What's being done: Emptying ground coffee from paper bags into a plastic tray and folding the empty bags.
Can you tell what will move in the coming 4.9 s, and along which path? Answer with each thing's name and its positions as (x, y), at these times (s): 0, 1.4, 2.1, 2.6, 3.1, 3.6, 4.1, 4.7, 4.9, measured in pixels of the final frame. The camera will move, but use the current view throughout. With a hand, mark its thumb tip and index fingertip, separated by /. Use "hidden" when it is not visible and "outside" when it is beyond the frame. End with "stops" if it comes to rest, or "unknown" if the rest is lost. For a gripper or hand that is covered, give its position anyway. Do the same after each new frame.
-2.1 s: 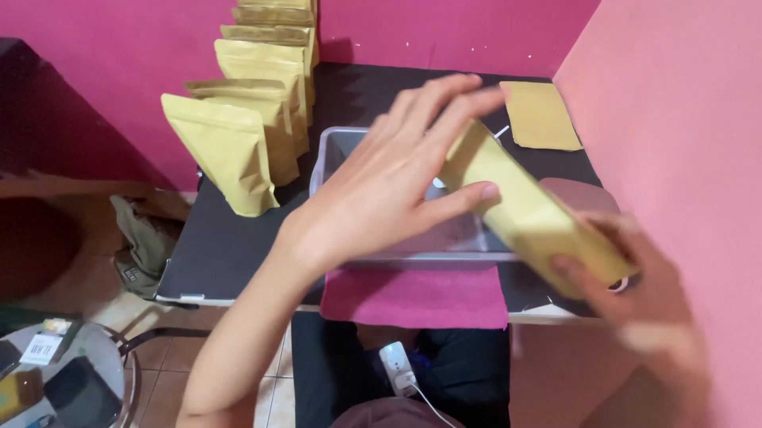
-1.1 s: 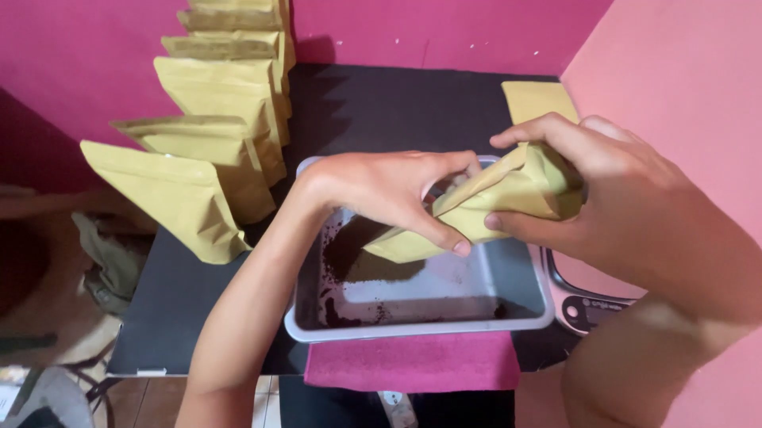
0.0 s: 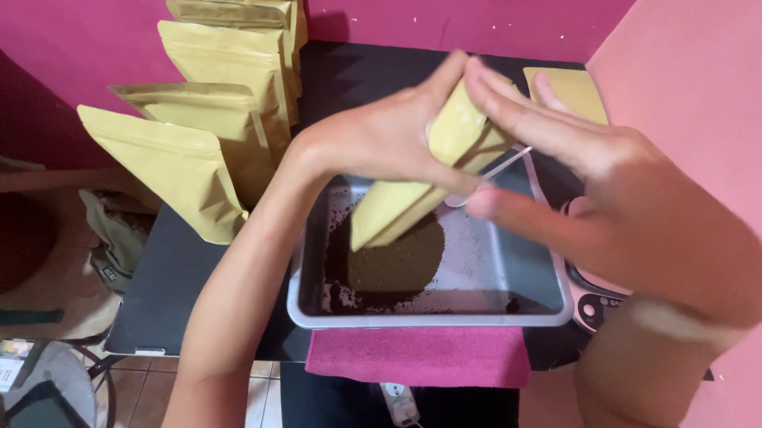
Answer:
yellow kraft paper pouch: (435, 166) (460, 134) (470, 132) (506, 125) (484, 170) (461, 201) (468, 163) (518, 131) (508, 142)
left hand: (478, 191)/(470, 109) (524, 175)/(476, 69) (506, 187)/(491, 55) (521, 200)/(525, 29) (495, 155)/(489, 114) (481, 164)/(446, 151) (476, 151)/(490, 69) (414, 184)/(416, 161) (404, 174)/(392, 163)
right hand: (477, 203)/(466, 73) (487, 204)/(495, 79) (482, 181)/(530, 13) (560, 155)/(538, 113) (539, 177)/(542, 140) (515, 168)/(554, 187) (511, 150)/(506, 125) (584, 91)/(580, 90) (574, 126)/(609, 57)

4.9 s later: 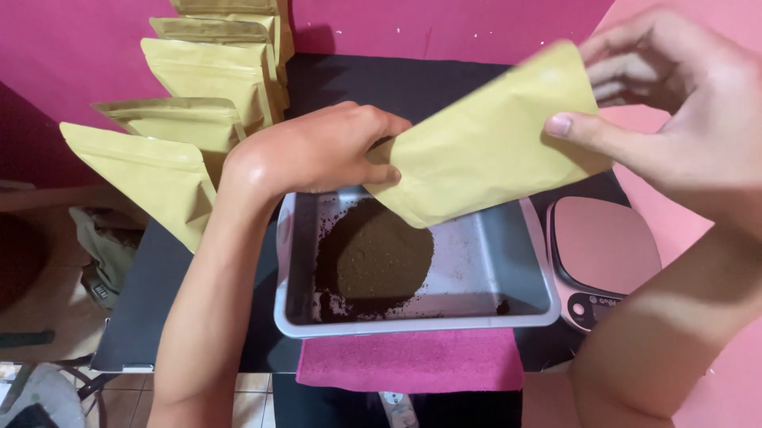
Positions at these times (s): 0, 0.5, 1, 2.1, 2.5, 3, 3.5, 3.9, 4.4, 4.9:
yellow kraft paper pouch: (488, 143) (499, 151) (504, 145) (425, 171) (429, 195) (420, 224) (416, 229) (424, 229) (422, 221) (421, 208)
left hand: (389, 177)/(377, 167) (419, 189)/(410, 168) (441, 187)/(393, 160) (398, 178)/(405, 129) (389, 158)/(383, 123) (399, 169)/(390, 170) (400, 177)/(391, 174) (393, 171)/(376, 180) (394, 168)/(367, 183) (384, 151)/(361, 174)
right hand: (550, 125)/(579, 59) (521, 112)/(535, 49) (534, 94)/(562, 16) (425, 168)/(413, 151) (428, 145)/(414, 113) (420, 151)/(422, 155) (429, 161)/(433, 165) (426, 156)/(428, 159) (424, 151)/(429, 168) (445, 127)/(444, 154)

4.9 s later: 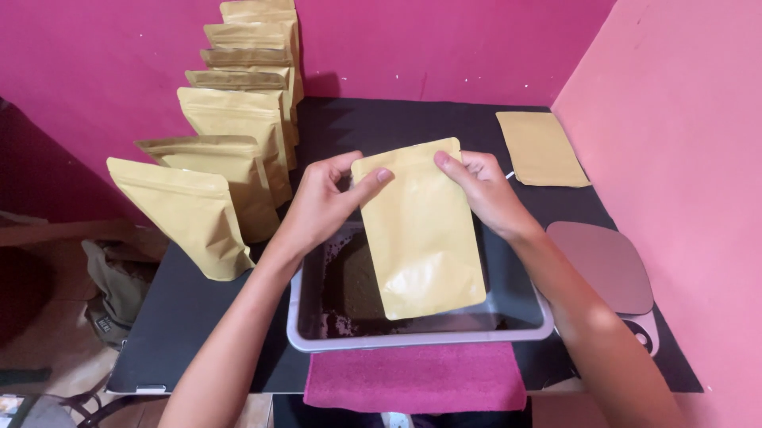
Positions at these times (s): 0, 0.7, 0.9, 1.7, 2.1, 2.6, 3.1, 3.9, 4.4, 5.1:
yellow kraft paper pouch: (419, 228) (420, 250) (425, 252) (424, 219) (388, 135) (574, 44) (591, 150) (536, 187) (554, 163) (508, 194)
left hand: (385, 177)/(364, 198) (394, 195)/(387, 201) (400, 205)/(392, 207) (415, 201)/(407, 197) (387, 161)/(377, 149) (389, 176)/(381, 147) (397, 179)/(397, 185) (398, 180)/(397, 189) (399, 182)/(396, 191) (181, 288)/(121, 271)
right hand: (439, 157)/(439, 181) (418, 195)/(426, 196) (414, 197)/(422, 198) (457, 142)/(453, 175) (418, 183)/(418, 183) (580, 84)/(590, 68) (606, 169)/(621, 147) (564, 198)/(560, 183) (572, 189)/(568, 178) (554, 209)/(537, 206)

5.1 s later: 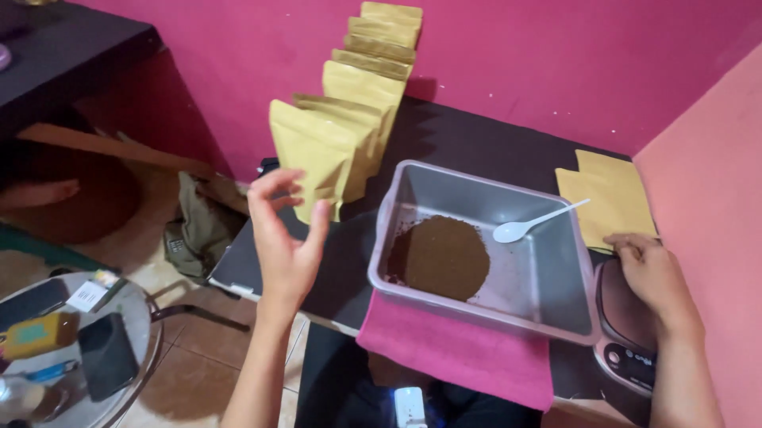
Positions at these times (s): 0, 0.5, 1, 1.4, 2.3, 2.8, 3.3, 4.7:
yellow kraft paper pouch: (312, 158) (319, 151) (276, 235) (262, 243) (288, 252) (282, 257) (285, 257) (294, 258)
left hand: (329, 203)/(297, 176) (332, 199)/(258, 156) (290, 284)/(234, 229) (230, 245)/(221, 207) (264, 226)/(269, 221) (253, 226)/(263, 220) (257, 232)/(267, 232) (271, 245)/(264, 252)
right hand: (625, 246)/(608, 239) (645, 325)/(612, 314) (300, 244)/(306, 203) (274, 237)/(259, 204) (276, 213)/(272, 215) (271, 226)/(274, 228) (277, 217)/(286, 225) (302, 210)/(323, 231)

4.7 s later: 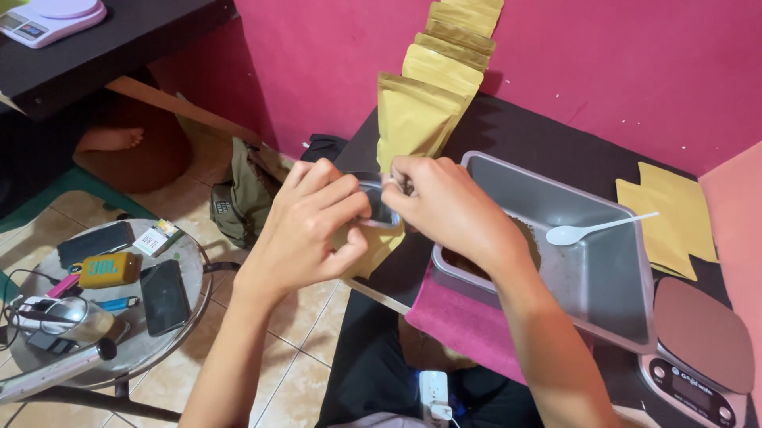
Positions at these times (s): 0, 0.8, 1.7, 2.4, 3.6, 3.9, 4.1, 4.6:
yellow kraft paper pouch: (371, 232) (355, 225) (374, 247) (600, 329) (576, 211) (576, 190) (581, 185) (577, 181)
left hand: (363, 216)/(355, 221) (382, 233)/(336, 186) (416, 280)/(332, 214) (640, 289)/(623, 253) (523, 223)/(526, 192) (538, 222)/(548, 183) (546, 216)/(545, 183) (545, 214)/(538, 181)
right hand: (390, 187)/(405, 210) (385, 230)/(392, 232) (414, 275)/(420, 252) (553, 419)/(587, 345) (618, 248)/(617, 213) (607, 217)/(596, 184) (605, 208)/(604, 172) (602, 205)/(603, 161)

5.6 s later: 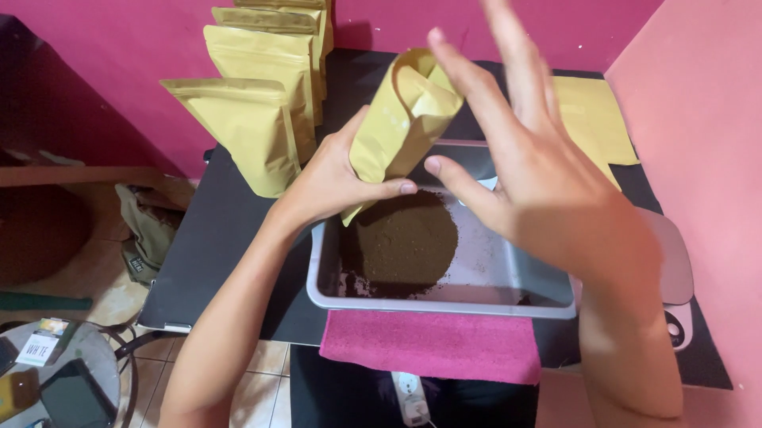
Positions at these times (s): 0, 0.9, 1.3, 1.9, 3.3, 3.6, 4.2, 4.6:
yellow kraft paper pouch: (396, 133) (406, 138) (404, 135) (409, 152) (425, 173) (422, 175) (426, 172) (450, 196)
left hand: (417, 189)/(406, 114) (419, 189)/(400, 126) (419, 190)/(401, 116) (422, 214)/(410, 103) (431, 245)/(411, 107) (429, 240)/(410, 109) (412, 185)/(395, 102) (412, 158)/(404, 156)
right hand: (437, 159)/(434, 38) (403, 175)/(423, 52) (394, 181)/(433, 29) (418, 206)/(434, 138) (447, 170)/(423, 73) (450, 172)/(425, 77) (455, 144)/(490, 185) (488, 171)/(460, 147)

